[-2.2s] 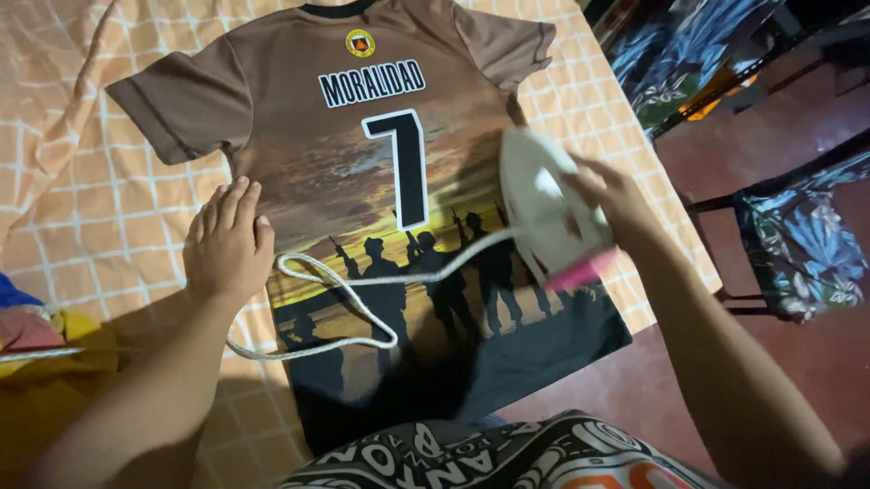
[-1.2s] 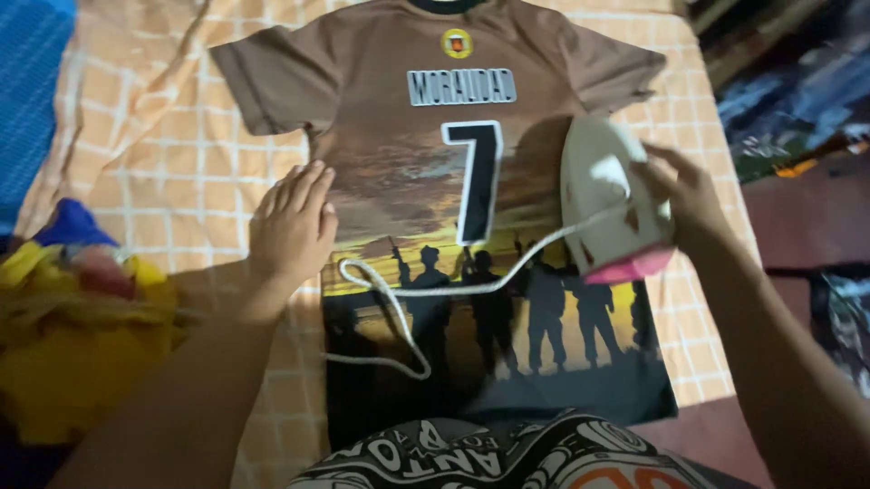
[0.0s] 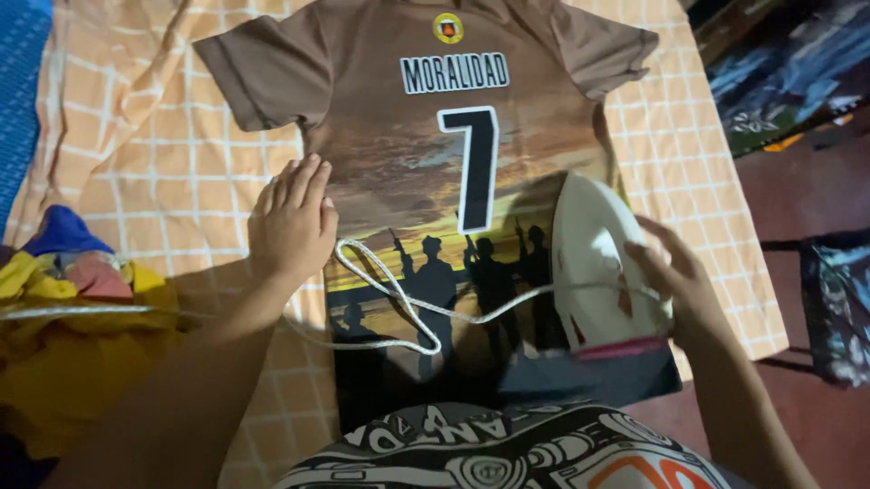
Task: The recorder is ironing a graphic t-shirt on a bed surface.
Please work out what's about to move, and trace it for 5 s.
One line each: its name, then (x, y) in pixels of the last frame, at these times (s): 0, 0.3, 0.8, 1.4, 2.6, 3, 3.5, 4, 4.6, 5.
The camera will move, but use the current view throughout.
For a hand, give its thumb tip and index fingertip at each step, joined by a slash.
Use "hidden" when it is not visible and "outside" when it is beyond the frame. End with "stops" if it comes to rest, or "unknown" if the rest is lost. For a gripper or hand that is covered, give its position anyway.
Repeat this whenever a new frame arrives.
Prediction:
white and pink corded clothes iron: (608, 269) (559, 146) (531, 162) (545, 281) (518, 278) (504, 262) (425, 104) (418, 124) (457, 288) (435, 238)
left hand: (326, 201)/(323, 164) (329, 202)/(327, 167) (328, 198)/(328, 162) (328, 198)/(327, 161) (326, 199)/(323, 162) (327, 202)/(323, 163) (327, 208)/(321, 169) (337, 206)/(329, 163) (348, 200)/(345, 164) (348, 200)/(348, 162)
right hand: (637, 249)/(633, 223) (578, 108)/(578, 95) (542, 117)/(540, 107) (561, 254)/(561, 227) (523, 252)/(522, 222) (503, 233)/(505, 203) (417, 45)/(424, 37) (414, 63)/(421, 55) (452, 254)/(458, 222) (426, 199)/(433, 174)

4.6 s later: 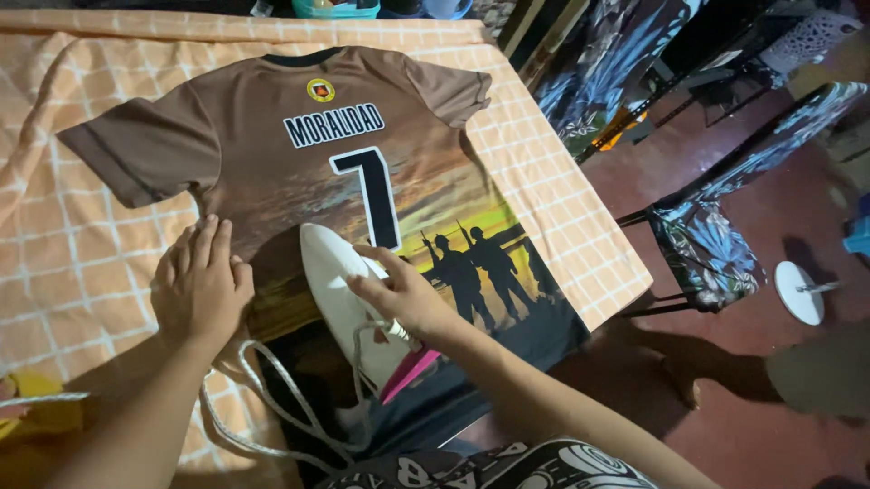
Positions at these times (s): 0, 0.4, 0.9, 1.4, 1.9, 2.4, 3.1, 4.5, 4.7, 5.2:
white and pink corded clothes iron: (366, 312) (335, 272) (296, 221) (352, 325) (340, 313) (308, 280) (359, 365) (380, 358) (368, 328) (319, 233)
left hand: (235, 258)/(224, 223) (234, 257)/(226, 219) (227, 250)/(219, 213) (239, 249)/(211, 235) (284, 316)/(265, 303) (309, 399)/(282, 406) (260, 329)/(265, 308) (265, 266)/(256, 233) (262, 268)/(255, 238) (250, 276)/(239, 241)
right hand: (352, 280)/(352, 251) (315, 237)/(318, 212) (268, 173)/(276, 159) (338, 297)/(341, 261) (321, 277)/(324, 250) (277, 234)/(284, 212) (341, 336)/(347, 294) (351, 341)/(375, 286) (339, 309)/(358, 257) (281, 202)/(301, 172)

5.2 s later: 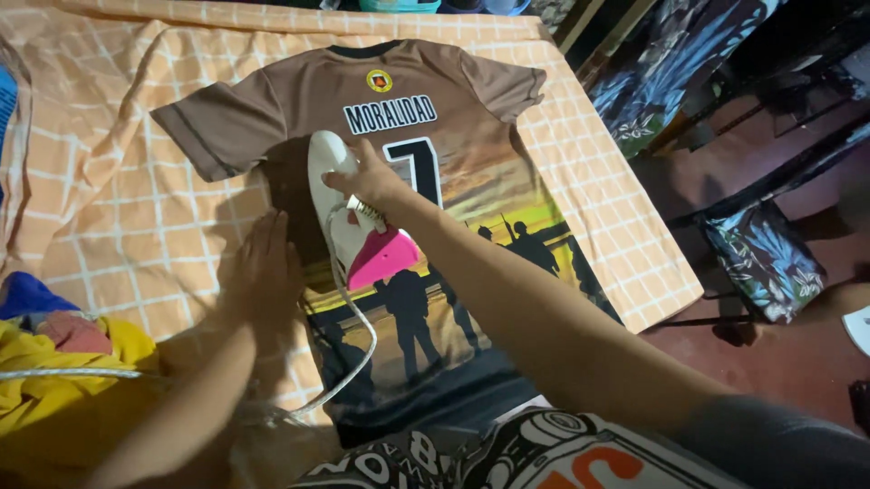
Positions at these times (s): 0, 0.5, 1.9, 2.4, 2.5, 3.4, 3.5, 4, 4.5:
white and pink corded clothes iron: (355, 212) (438, 295) (463, 254) (492, 258) (476, 221) (529, 253) (537, 265) (507, 220) (475, 179)
left hand: (290, 246)/(282, 213) (297, 242)/(289, 213) (288, 247)/(285, 216) (316, 214)/(302, 172) (316, 212)/(301, 172) (319, 207)/(298, 167) (315, 205)/(295, 166) (311, 208)/(292, 174) (299, 217)/(282, 176)
right hand: (322, 179)/(343, 153) (416, 268)/(434, 228) (443, 235)/(455, 195) (476, 236)/(484, 200) (462, 195)/(473, 162) (518, 223)/(531, 182) (527, 235)/(538, 195) (494, 195)/(504, 153) (458, 145)/(464, 108)

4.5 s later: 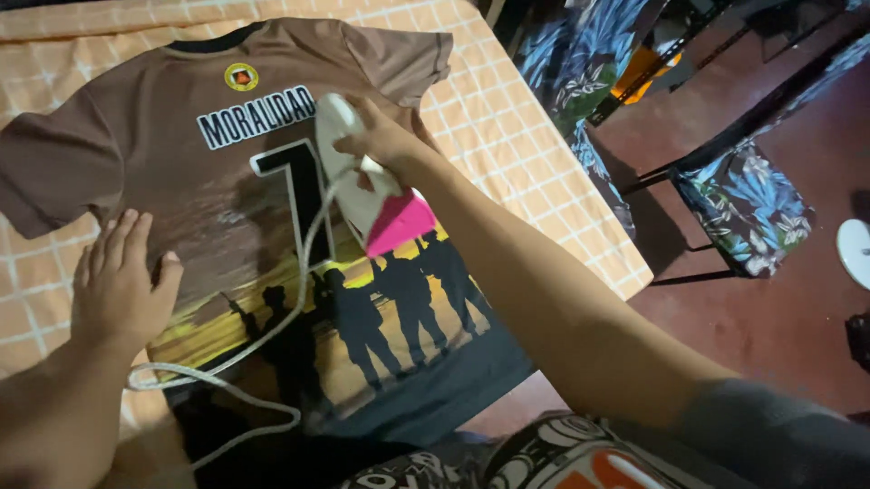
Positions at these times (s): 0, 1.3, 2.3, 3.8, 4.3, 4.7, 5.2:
white and pink corded clothes iron: (370, 177) (396, 161) (426, 257) (311, 227) (200, 138) (232, 199) (211, 191)
left hand: (170, 254)/(141, 211) (155, 266)/(122, 225) (150, 262)/(113, 222) (127, 272)/(91, 234) (119, 273)/(95, 238) (92, 218)/(92, 202) (65, 171)/(38, 131)
right hand: (337, 144)/(343, 98) (375, 129)/(377, 86) (409, 239)/(406, 182) (280, 214)/(268, 158) (143, 107)/(122, 56) (174, 183)/(163, 131) (140, 171)/(139, 116)

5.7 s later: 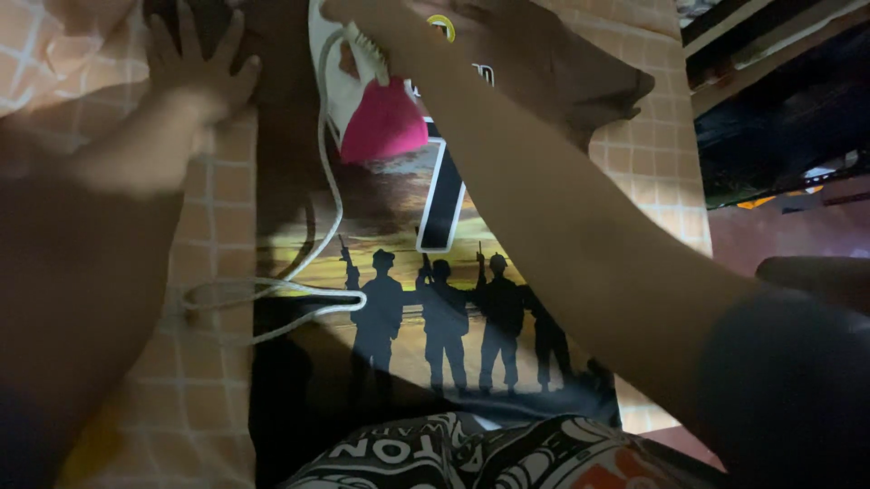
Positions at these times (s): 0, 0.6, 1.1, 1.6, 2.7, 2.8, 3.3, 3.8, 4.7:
white and pink corded clothes iron: (364, 79) (377, 211) (367, 125) (426, 269) (357, 266) (339, 316) (326, 322) (340, 168) (394, 284)
left hand: (255, 61)/(236, 12) (236, 185)/(216, 168) (101, 363)/(110, 352) unknown
right hand: (325, 15)/(332, 28) (340, 182)/(357, 115) (331, 73)/(357, 19) (389, 237)/(410, 164) (317, 224)/(352, 165) (291, 281)/(328, 204) (285, 285)/(332, 228) (304, 96)/(346, 62) (377, 255)/(398, 192)

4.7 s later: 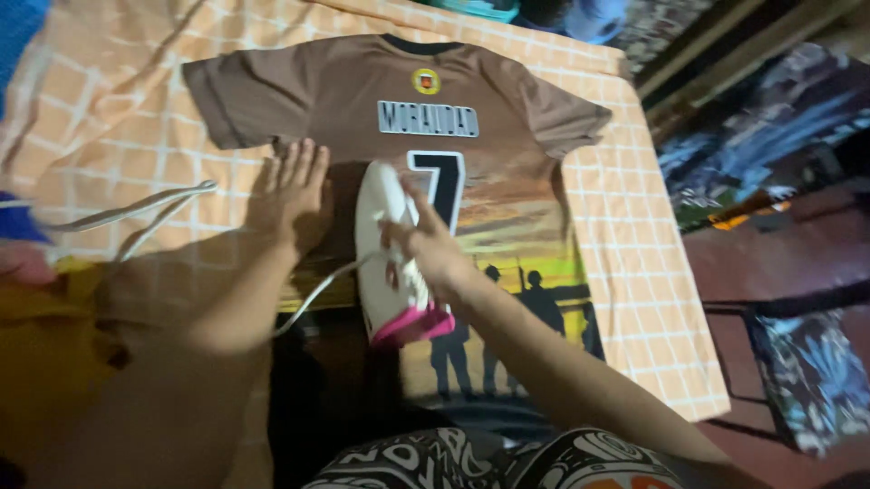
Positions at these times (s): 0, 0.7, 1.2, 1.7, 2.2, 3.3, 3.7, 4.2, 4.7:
white and pink corded clothes iron: (400, 255) (445, 219) (474, 235) (453, 174) (486, 251) (514, 262) (519, 263) (499, 162) (551, 312)
left hand: (326, 178)/(321, 146) (327, 182)/(322, 145) (329, 183)/(322, 146) (344, 179)/(335, 141) (347, 178)/(337, 140) (348, 177)/(339, 139) (348, 179)/(338, 141) (345, 177)/(336, 140) (334, 190)/(324, 168)
right hand: (385, 227)/(401, 180) (439, 182)/(453, 141) (468, 199)/(482, 167) (445, 126)/(455, 100) (477, 216)/(490, 183) (511, 222)/(519, 191) (518, 228)/(531, 196) (500, 116)/(503, 100) (553, 274)/(558, 240)

